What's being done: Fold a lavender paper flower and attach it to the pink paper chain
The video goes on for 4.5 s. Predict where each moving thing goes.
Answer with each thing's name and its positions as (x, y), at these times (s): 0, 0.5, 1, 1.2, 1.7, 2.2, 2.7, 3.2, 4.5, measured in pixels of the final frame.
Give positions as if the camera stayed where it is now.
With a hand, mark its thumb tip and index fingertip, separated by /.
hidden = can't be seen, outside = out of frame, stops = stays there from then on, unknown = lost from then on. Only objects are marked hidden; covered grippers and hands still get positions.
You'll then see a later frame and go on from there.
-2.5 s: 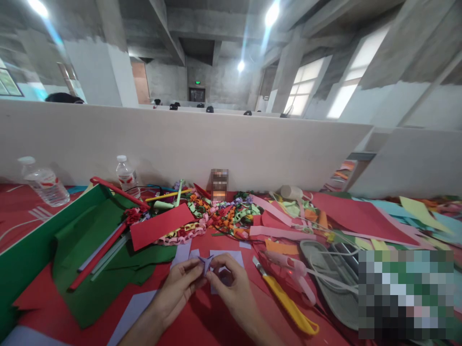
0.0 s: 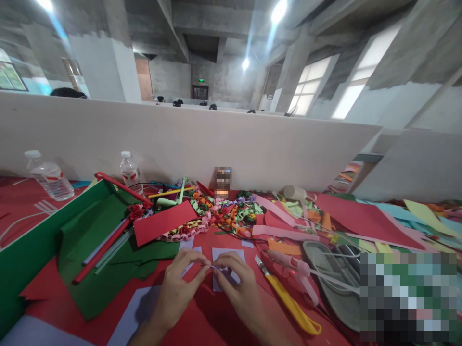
left hand: (207, 265)/(209, 263) (207, 265)/(212, 269) (210, 269)/(217, 267) (210, 269)/(215, 272) (207, 261)/(210, 264) (207, 259)/(206, 253) (204, 256)/(208, 253) (208, 260)/(211, 257) (210, 264)/(210, 256)
right hand: (216, 269)/(213, 268) (217, 268)/(213, 268) (219, 268)/(214, 273) (218, 268)/(213, 274) (219, 263)/(216, 257) (216, 263)/(217, 258) (218, 263)/(214, 263) (220, 261)/(217, 263) (215, 265)/(216, 275)

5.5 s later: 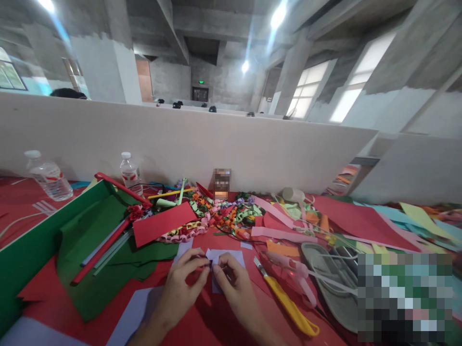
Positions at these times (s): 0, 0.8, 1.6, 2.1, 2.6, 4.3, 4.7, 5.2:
right hand: (214, 264)/(217, 273) (217, 260)/(216, 265) (219, 267)/(212, 269) (216, 267)/(211, 257) (213, 270)/(207, 258) (208, 278)/(213, 272) (214, 274)/(214, 280) (214, 274)/(214, 282)

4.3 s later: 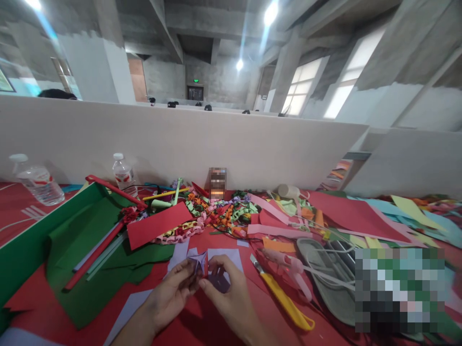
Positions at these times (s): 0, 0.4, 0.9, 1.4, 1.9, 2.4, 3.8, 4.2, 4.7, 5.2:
small folded lavender paper flower: (199, 266) (200, 267) (200, 266) (203, 264) (207, 261) (207, 262) (205, 261) (208, 264) stops
right hand: (203, 278)/(209, 272) (209, 274)/(209, 280) (210, 274)/(209, 281) (212, 265)/(209, 266) (213, 260)/(212, 264) (213, 260)/(212, 265) (212, 258)/(210, 265) (212, 268)/(209, 256) (210, 271)/(203, 271) (210, 269)/(207, 257)

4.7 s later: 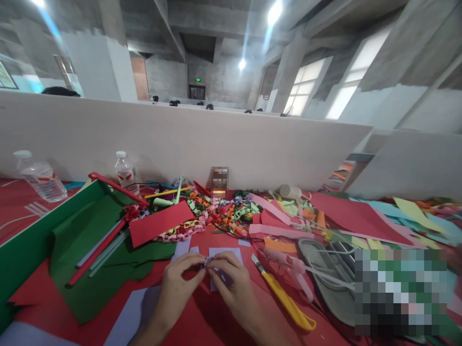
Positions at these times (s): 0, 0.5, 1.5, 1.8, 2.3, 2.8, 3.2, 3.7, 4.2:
left hand: (203, 267)/(208, 265) (203, 267)/(206, 264) (203, 266)/(206, 272) (203, 267)/(207, 274) (204, 266)/(208, 272) (202, 261)/(204, 262) (203, 261)/(206, 267) (201, 259)/(202, 255) (203, 258)/(203, 254)
right hand: (212, 270)/(205, 269) (211, 267)/(209, 256) (210, 269)/(206, 273) (211, 268)/(208, 270) (211, 266)/(207, 270) (216, 260)/(213, 261) (213, 262)/(211, 268) (214, 261)/(213, 261) (214, 264)/(210, 268)

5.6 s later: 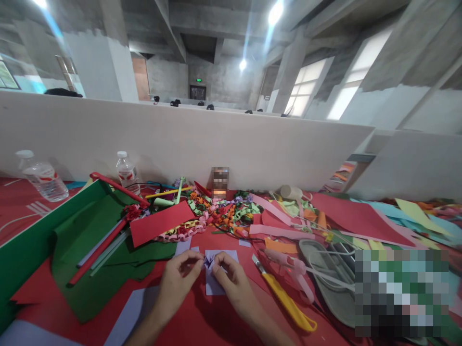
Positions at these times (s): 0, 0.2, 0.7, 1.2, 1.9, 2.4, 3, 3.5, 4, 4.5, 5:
left hand: (204, 260)/(204, 261) (202, 260)/(203, 257) (200, 264)/(209, 265) (203, 261)/(205, 258) (204, 258)/(206, 262) (205, 261)/(207, 260) (206, 263)/(208, 257) (209, 265)/(211, 256) (205, 261)/(207, 255) (209, 266)/(212, 259) (202, 259)/(204, 249)
right hand: (213, 264)/(215, 271) (212, 263)/(214, 271) (212, 264)/(213, 271) (217, 257)/(214, 254) (213, 263)/(212, 258) (213, 260)/(211, 262) (217, 266)/(208, 265) (214, 269)/(208, 268) (213, 270)/(204, 262) (218, 268)/(209, 268) (210, 262)/(209, 271)

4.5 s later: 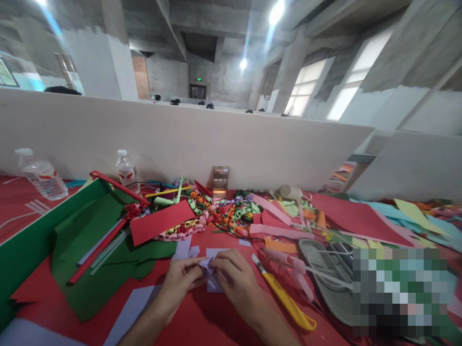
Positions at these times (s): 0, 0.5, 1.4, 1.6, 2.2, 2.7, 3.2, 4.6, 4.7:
small folded lavender paper flower: (207, 265) (204, 258) (206, 259) (206, 259) (209, 259) (209, 257) (213, 258) (208, 259) (209, 259)
left hand: (209, 266)/(213, 258) (203, 258)/(205, 248) (200, 262)/(206, 251) (200, 262)/(206, 251) (206, 266)/(208, 250) (203, 260)/(207, 249) (207, 262)/(208, 252) (206, 257)/(208, 263) (208, 259)/(209, 264)
right hand: (218, 267)/(209, 267) (210, 261)/(209, 271) (210, 263)/(208, 266) (209, 263)/(208, 267) (214, 262)/(211, 259) (214, 259)/(211, 259) (221, 255)/(219, 264) (212, 261)/(211, 269) (210, 264)/(208, 267)

